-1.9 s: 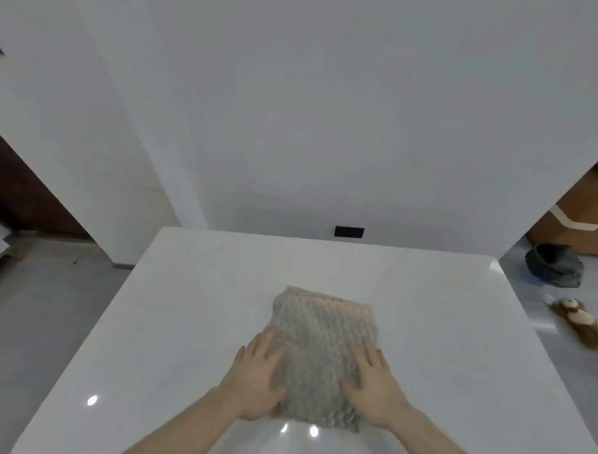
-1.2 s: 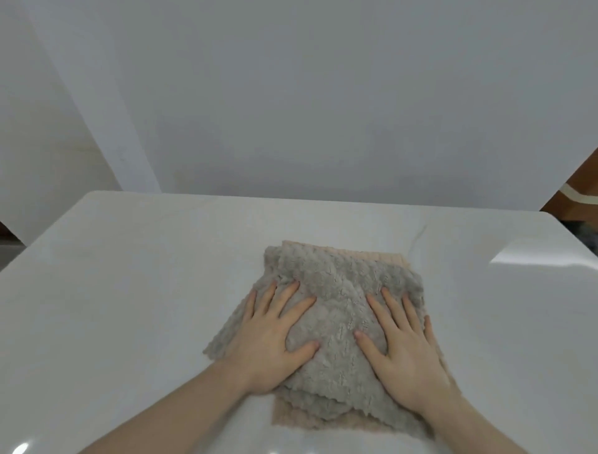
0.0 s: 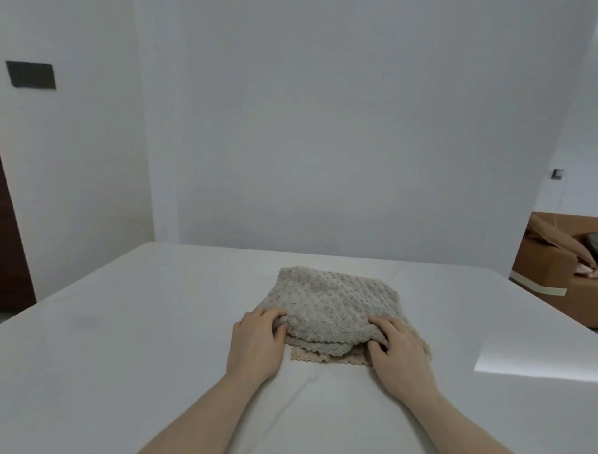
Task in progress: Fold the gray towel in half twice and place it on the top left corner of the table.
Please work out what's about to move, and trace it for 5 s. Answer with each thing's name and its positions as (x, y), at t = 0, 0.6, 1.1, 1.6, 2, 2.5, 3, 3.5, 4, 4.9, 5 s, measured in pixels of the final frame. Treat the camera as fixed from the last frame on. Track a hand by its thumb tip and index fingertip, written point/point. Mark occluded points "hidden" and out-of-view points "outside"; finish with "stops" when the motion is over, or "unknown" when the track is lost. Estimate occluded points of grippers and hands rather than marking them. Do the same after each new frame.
gray textured towel: (331, 305) (334, 300) (342, 295) (268, 337) (252, 409) (249, 380) (242, 387) (224, 427) (227, 434) (244, 426) (253, 415)
left hand: (284, 320)/(286, 310) (280, 312)/(284, 320) (280, 285)/(283, 289) (167, 183)/(168, 199) (164, 288)/(158, 304) (182, 295)/(187, 305) (172, 287)/(174, 307) (129, 368)/(130, 366) (121, 424)/(112, 421) (245, 418)/(250, 375) (255, 415)/(255, 369)
right hand: (374, 340)/(367, 320) (382, 330)/(377, 326) (424, 306)/(409, 298) (382, 243)/(384, 253) (328, 309)/(331, 307) (318, 308)/(321, 312) (319, 317)/(315, 317) (309, 403)/(314, 404) outside (271, 424)/(279, 377) (267, 425)/(283, 373)

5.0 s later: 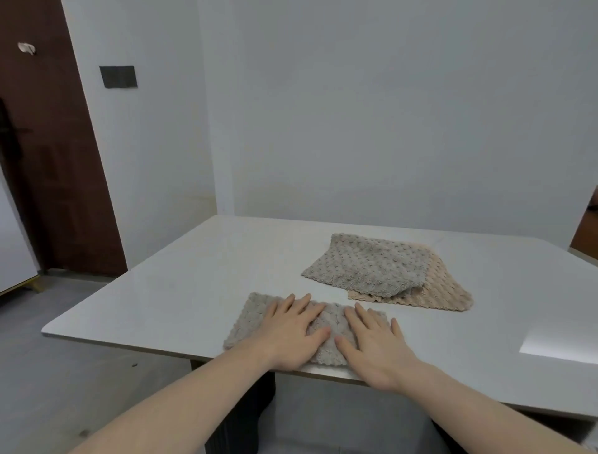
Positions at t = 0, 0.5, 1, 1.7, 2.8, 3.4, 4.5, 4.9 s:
gray textured towel: (325, 328) (322, 321) (311, 323) (315, 323) (278, 312) stops
left hand: (328, 325)/(324, 299) (313, 306)/(301, 286) (273, 305)/(263, 285) (258, 300)/(262, 285) (262, 294)/(261, 302) (254, 291)/(252, 278) (258, 314)/(254, 290) (256, 312)/(249, 289)
right hand: (338, 331)/(346, 302) (338, 321)/(347, 292) (353, 324)/(365, 297) (371, 310)/(378, 309) (302, 282)/(292, 276) (294, 309)/(294, 287) (293, 322)/(298, 294) (294, 321)/(301, 293)

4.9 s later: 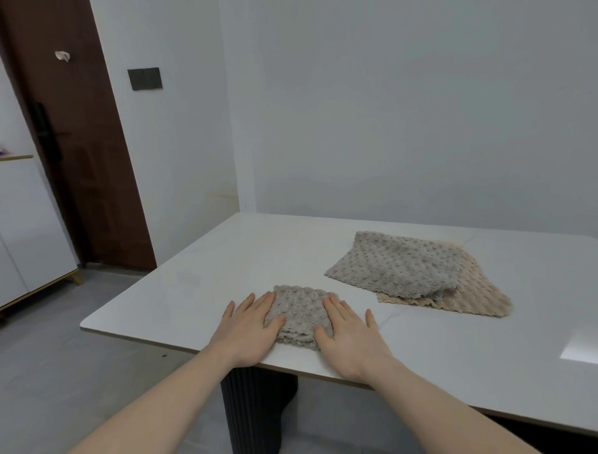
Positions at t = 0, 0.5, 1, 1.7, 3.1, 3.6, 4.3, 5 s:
gray textured towel: (301, 315) (301, 314) (300, 317) (313, 281) (190, 211) (214, 201) (244, 203) (291, 209)
left hand: (281, 312)/(273, 288) (283, 309)/(269, 291) (278, 306)/(273, 294) (290, 267)/(282, 268) (144, 190)/(150, 176) (181, 176)/(193, 175) (214, 180)/(231, 182) (266, 189)/(283, 192)
right hand: (319, 322)/(326, 293) (320, 314)/(337, 288) (320, 315)/(322, 283) (336, 249)/(329, 238) (195, 192)/(205, 185) (213, 184)/(227, 182) (230, 181)/(251, 181) (281, 187)/(299, 190)

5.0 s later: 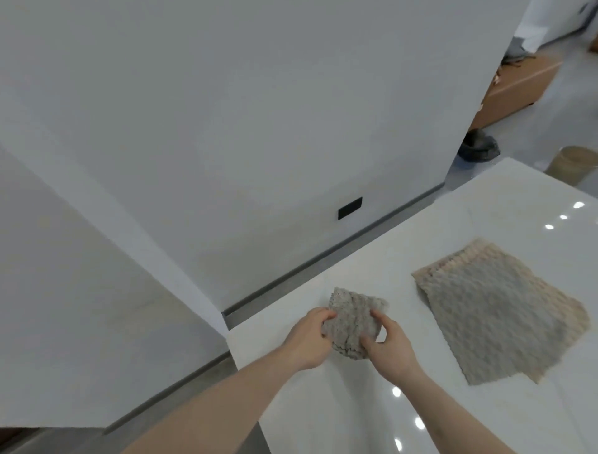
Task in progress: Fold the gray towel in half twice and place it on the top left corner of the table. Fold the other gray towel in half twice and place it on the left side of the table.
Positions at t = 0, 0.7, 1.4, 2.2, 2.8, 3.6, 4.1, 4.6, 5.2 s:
gray textured towel: (353, 322) (346, 286) stops
gray textured towel: (491, 316) (491, 316) (491, 316) (491, 316) (491, 316) (491, 316) (491, 316) (490, 313) outside
left hand: (322, 335)/(332, 312) (323, 305)/(331, 289) outside outside outside (592, 436)/(536, 387) (575, 415)/(525, 380) (552, 394)/(518, 362) outside
right hand: (364, 335)/(373, 309) (353, 305)/(357, 286) outside/(433, 451) outside outside outside outside outside outside

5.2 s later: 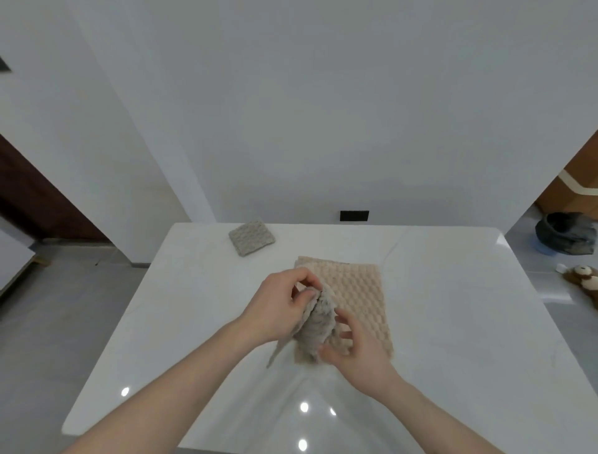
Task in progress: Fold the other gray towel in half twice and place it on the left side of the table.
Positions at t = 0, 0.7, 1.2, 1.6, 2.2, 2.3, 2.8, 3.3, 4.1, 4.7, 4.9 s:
gray textured towel: (313, 323) (291, 403) (306, 407) (311, 403) (314, 391) (321, 389) (327, 412) (324, 386) (324, 423) (323, 434) (331, 436)
left hand: (312, 288)/(320, 290) (275, 376)/(266, 356) (272, 388)/(241, 399) (285, 357)/(280, 365) (272, 363)/(275, 369) (268, 360)/(271, 366) (248, 397)/(246, 408) (283, 351)/(280, 350) (272, 428)/(277, 429) (281, 434)/(277, 434) (314, 430)/(315, 408)
right hand: (316, 345)/(330, 309) (329, 382)/(315, 404) (352, 384)/(348, 403) (347, 368)/(347, 373) (360, 377)/(363, 389) (366, 378)/(377, 397) (395, 423)/(402, 399) (371, 364)/(368, 370) (383, 443)/(375, 447) outside/(368, 446) (358, 432)/(351, 413)

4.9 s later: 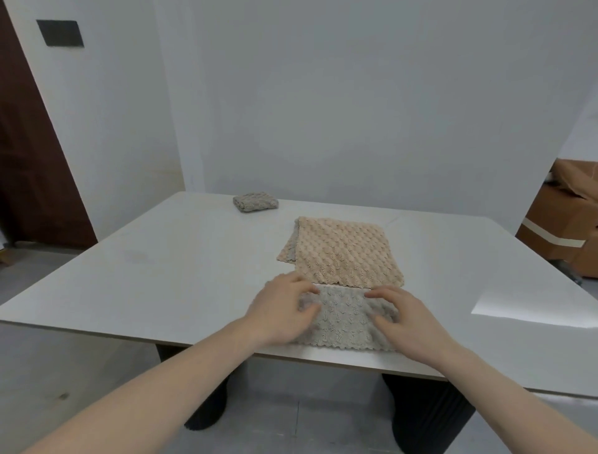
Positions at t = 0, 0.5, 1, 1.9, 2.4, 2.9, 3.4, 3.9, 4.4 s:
gray textured towel: (339, 316) (336, 315) (330, 316) (328, 316) (307, 309) (286, 306) stops
left hand: (321, 301)/(320, 289) (341, 314)/(331, 284) (307, 310)/(293, 280) (278, 303)/(267, 278) (270, 295)/(270, 290) (276, 295)/(256, 314) (269, 295)/(264, 275) (281, 308)/(276, 279) (278, 306)/(275, 279)
right hand: (371, 314)/(363, 297) (356, 311)/(359, 286) (360, 311)/(372, 284) (383, 296)/(390, 303) (319, 270)/(330, 265) (295, 276)/(299, 272) (300, 303)/(304, 276) (299, 304)/(300, 280) (295, 307)/(299, 281)

